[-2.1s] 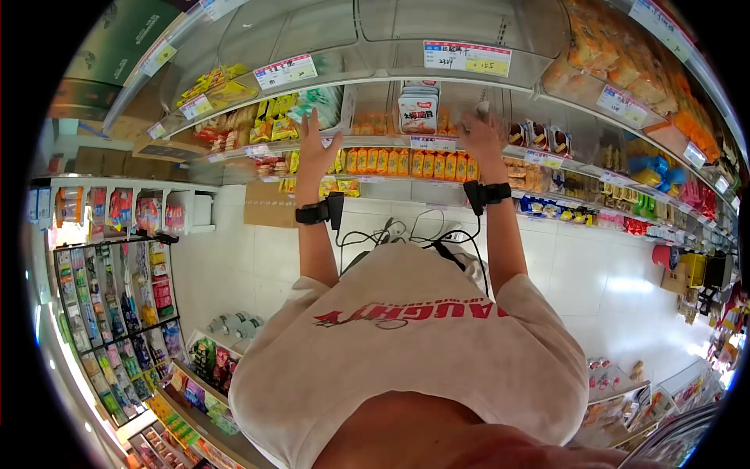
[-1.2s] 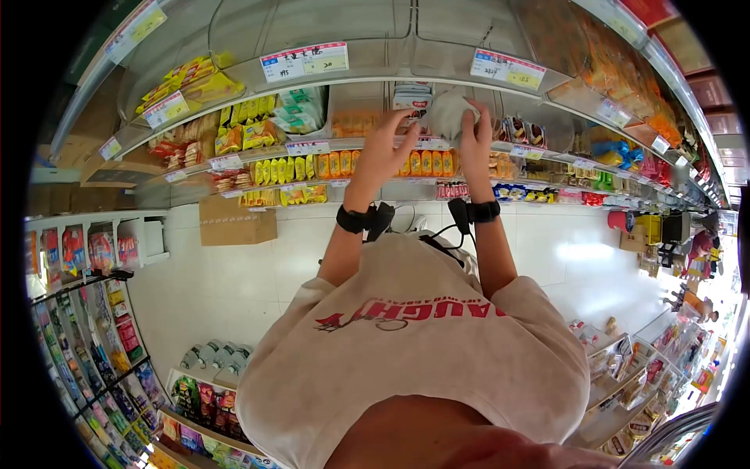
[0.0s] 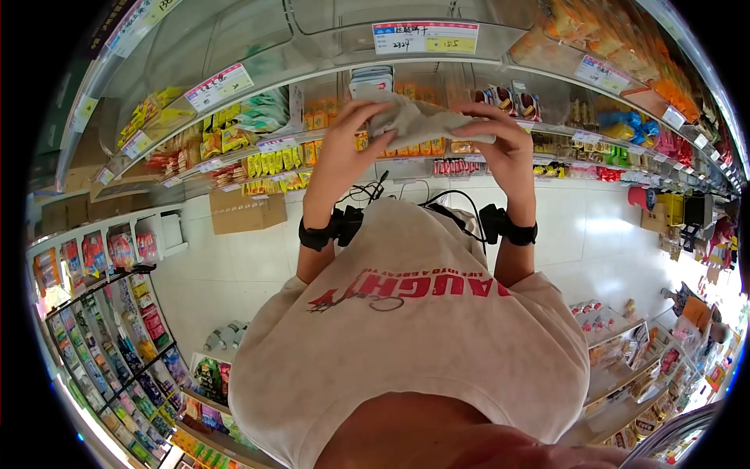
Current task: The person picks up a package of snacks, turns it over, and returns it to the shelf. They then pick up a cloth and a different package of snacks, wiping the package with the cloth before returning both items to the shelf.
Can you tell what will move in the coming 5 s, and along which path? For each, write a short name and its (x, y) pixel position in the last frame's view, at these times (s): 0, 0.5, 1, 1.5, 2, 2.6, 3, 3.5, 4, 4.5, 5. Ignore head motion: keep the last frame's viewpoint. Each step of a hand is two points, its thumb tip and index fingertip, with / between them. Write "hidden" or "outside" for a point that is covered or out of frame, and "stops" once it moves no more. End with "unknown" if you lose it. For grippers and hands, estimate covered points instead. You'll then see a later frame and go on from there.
grey cleaning cloth: (422, 122) (427, 123) (428, 112) (424, 138) (422, 120) (433, 132) (423, 120) (427, 128) (430, 134) (480, 131) (409, 156)
left hand: (390, 131)/(390, 108) (377, 120)/(382, 99) (364, 115)/(366, 93) (391, 136)/(394, 119) (399, 127)/(396, 122) (394, 125)/(387, 111) (414, 131)/(409, 117) (425, 148)/(425, 127) (423, 141)/(419, 121) (413, 126)/(418, 132) (404, 116)/(424, 113)
right hand: (477, 147)/(460, 133) (495, 139)/(481, 127) (481, 125)/(482, 111) (481, 122)/(482, 114) (450, 129)/(451, 107) (497, 112)/(504, 98) (438, 131)/(449, 100) (447, 136)/(446, 104) (449, 147)/(452, 131) (489, 128)/(486, 122) (445, 207)/(404, 193)

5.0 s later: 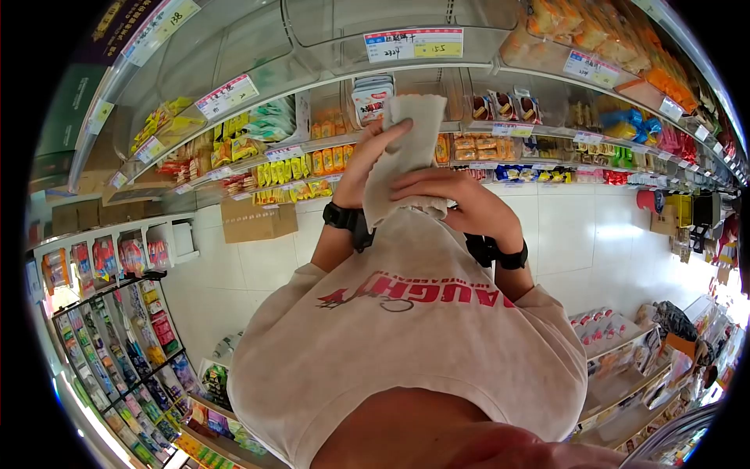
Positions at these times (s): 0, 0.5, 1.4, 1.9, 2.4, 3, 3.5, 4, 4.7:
grey cleaning cloth: (405, 158) (399, 164) (411, 133) (387, 100) (390, 124) (343, 121) (268, 166) (325, 174) (442, 201)
white and orange snack packet: (371, 104) (371, 104) (371, 104) (372, 100) (369, 136) (278, 174) (275, 176) (275, 157) (437, 169)
left hand: (400, 120)/(420, 118) (406, 134)/(410, 121) (385, 130)/(382, 123) (372, 107)/(371, 94) (372, 120)/(368, 110) (269, 163)/(284, 151) (256, 171)/(288, 150) (266, 162)/(296, 149) (397, 168)/(427, 140)
right hand: (441, 207)/(400, 193) (430, 195)/(411, 176) (417, 128)/(414, 126) (395, 113)/(396, 87) (382, 142)/(382, 118) (335, 135)/(337, 129) (270, 181)/(258, 164) (315, 178)/(318, 162) (437, 217)/(435, 176)

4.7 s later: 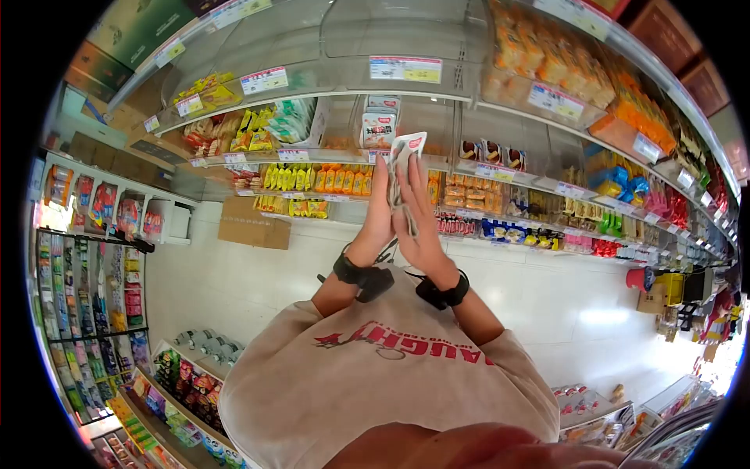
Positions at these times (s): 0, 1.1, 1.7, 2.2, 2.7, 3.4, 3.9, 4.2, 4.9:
grey cleaning cloth: (404, 193) (431, 186) (357, 190) (385, 184) (417, 141) (417, 140) (417, 140) (415, 141) (390, 135)
white and orange snack packet: (404, 164) (415, 156) (336, 157) (382, 150) (428, 127) (428, 132) stops
left hand: (373, 159)/(405, 149) (393, 162)/(390, 137) (332, 155)/(341, 164) (363, 160)/(367, 156) (405, 130)/(411, 125) (325, 171)/(317, 161) (287, 222)/(282, 195) (330, 185)/(336, 163) (378, 130)/(383, 113)
right hand: (399, 209)/(401, 170) (423, 194)/(432, 167) (355, 185)/(362, 177) (380, 181)/(386, 177) (419, 159)/(421, 137) (419, 146)/(416, 141) (412, 139)/(418, 134) (411, 141)/(422, 131) (385, 139)/(394, 125)

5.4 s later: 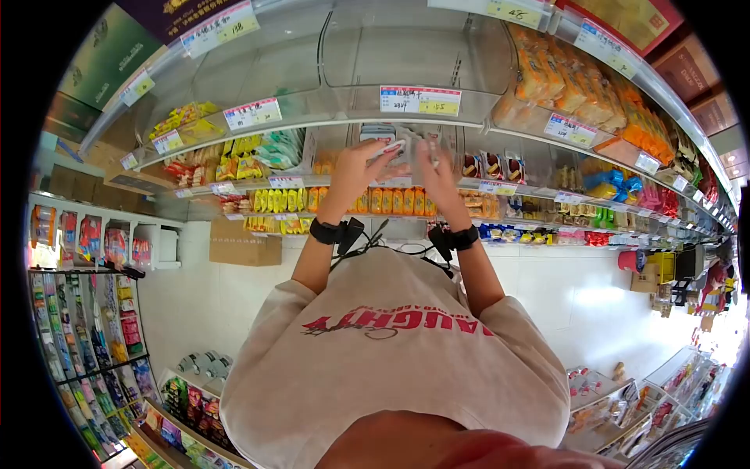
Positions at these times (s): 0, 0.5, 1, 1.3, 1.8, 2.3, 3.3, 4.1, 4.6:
grey cleaning cloth: (420, 158) (368, 188) (334, 203) (353, 170) (339, 208) (407, 193) (498, 198) (448, 206) (416, 216)
white and orange snack packet: (393, 158) (347, 196) (345, 179) (353, 201) (340, 198) (386, 200) (479, 226) (465, 201) (371, 205)
left hand: (390, 156)/(388, 149) (334, 172)/(330, 169) (311, 181)/(324, 163) (329, 207)/(334, 190) (301, 189)/(325, 176) (380, 203)/(389, 202) (512, 242)/(504, 217) (465, 239)/(463, 220) (363, 209)/(372, 201)
right hand: (416, 149)/(415, 141) (354, 190)/(356, 178) (326, 210)/(320, 176) (345, 179)/(352, 168) (343, 216)/(334, 185) (406, 191)/(413, 170) (490, 201)/(489, 187) (472, 206)/(454, 199) (404, 206)/(406, 195)

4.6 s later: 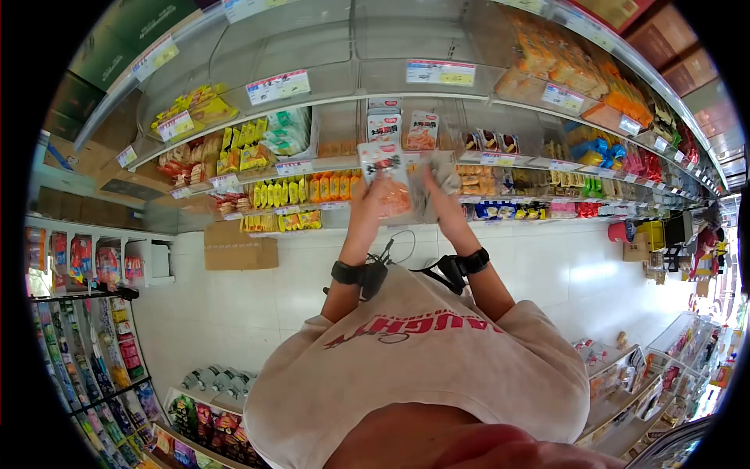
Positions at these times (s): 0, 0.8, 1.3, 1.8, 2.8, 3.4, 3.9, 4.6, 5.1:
grey cleaning cloth: (435, 182) (453, 141) (443, 133) (429, 149) (414, 127) (400, 160) (373, 166) (412, 171) (448, 180)
white and orange snack packet: (386, 179) (422, 173) (412, 125) (426, 121) (424, 130) stops
white and orange snack packet: (384, 130) (384, 130) (384, 130) (384, 130) (390, 134) (375, 174) (368, 158) (387, 186) (421, 170)
left hand: (385, 177)/(391, 172) (422, 148)/(426, 159) (427, 126)/(428, 126) (434, 113)/(427, 112) (400, 129)/(399, 124) (375, 138)/(368, 136) (350, 154)/(372, 146) (382, 173)/(376, 164) (404, 167)/(409, 163)
right hand: (424, 172)/(423, 164) (436, 151)/(439, 136) (444, 147)/(453, 116) (428, 166)/(430, 135) (410, 135)/(410, 121) (401, 178)/(391, 157) (364, 179)/(368, 147) (401, 167)/(400, 155) (439, 189)/(441, 159)

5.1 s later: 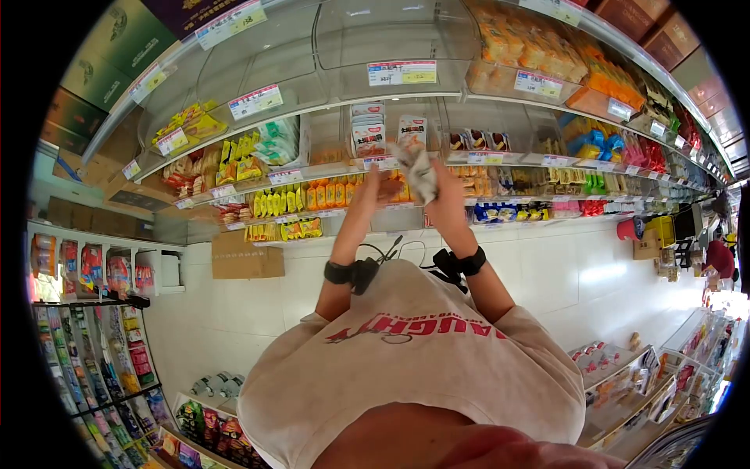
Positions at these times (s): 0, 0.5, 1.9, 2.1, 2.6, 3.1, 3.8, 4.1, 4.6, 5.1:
grey cleaning cloth: (421, 178) (410, 190) (400, 174) (374, 179) (385, 160) (435, 122) (458, 130) (421, 135) (407, 141) (380, 134)
white and orange snack packet: (400, 171) (390, 186) (375, 185) (362, 169) (369, 167) (396, 149) (424, 129) (418, 126) stops
left hand: (377, 168)/(385, 166) (395, 180)/(397, 176) (362, 182)/(356, 170) (355, 178)/(354, 164) (362, 152)/(365, 158) (402, 142)/(402, 138) (420, 136)/(425, 123) (405, 137)/(413, 128) (392, 127)/(395, 115) (372, 138)/(372, 124)
right hand: (413, 188)/(412, 158) (416, 200)/(417, 166) (384, 185)/(389, 179) (366, 189)/(370, 169) (379, 175)/(379, 164) (420, 125)/(421, 122) (444, 141)/(449, 127) (422, 152)/(428, 121) (409, 155)/(406, 131) (379, 141)/(379, 119)

